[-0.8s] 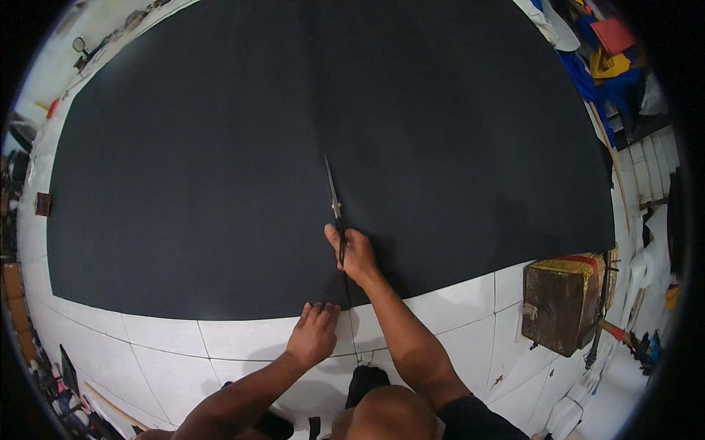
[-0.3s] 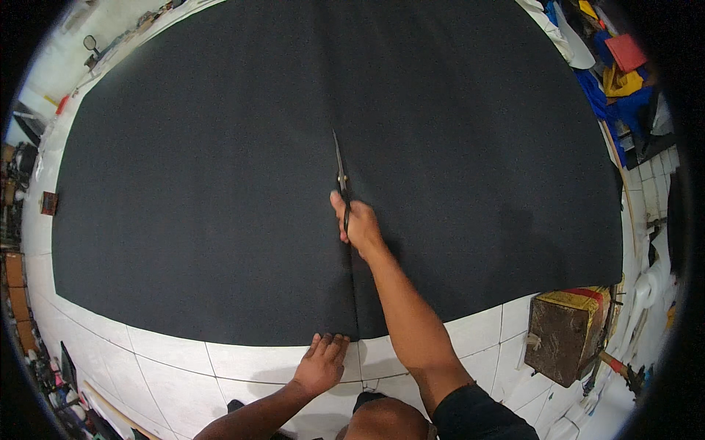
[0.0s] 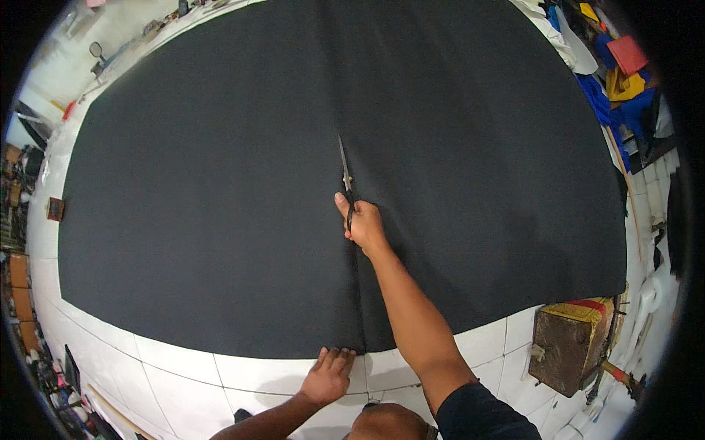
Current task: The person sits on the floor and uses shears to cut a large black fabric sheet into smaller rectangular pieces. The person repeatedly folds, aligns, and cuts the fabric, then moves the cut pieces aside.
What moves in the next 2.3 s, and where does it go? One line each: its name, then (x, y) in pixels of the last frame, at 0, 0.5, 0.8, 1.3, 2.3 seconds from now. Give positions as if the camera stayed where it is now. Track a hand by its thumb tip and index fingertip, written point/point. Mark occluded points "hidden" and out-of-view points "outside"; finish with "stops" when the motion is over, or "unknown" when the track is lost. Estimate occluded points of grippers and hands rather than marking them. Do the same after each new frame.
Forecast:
black-handled metal shears: (347, 183) (346, 134) (346, 137) (344, 143) (337, 60)
left hand: (345, 376)/(352, 353) (337, 256)/(331, 233) (327, 193)/(306, 168) (327, 215)/(305, 190) (311, 163)/(296, 156)
right hand: (337, 194)/(348, 219) (334, 143)/(341, 168) (334, 149)/(344, 174) (330, 154)/(341, 177) (325, 66)/(334, 85)

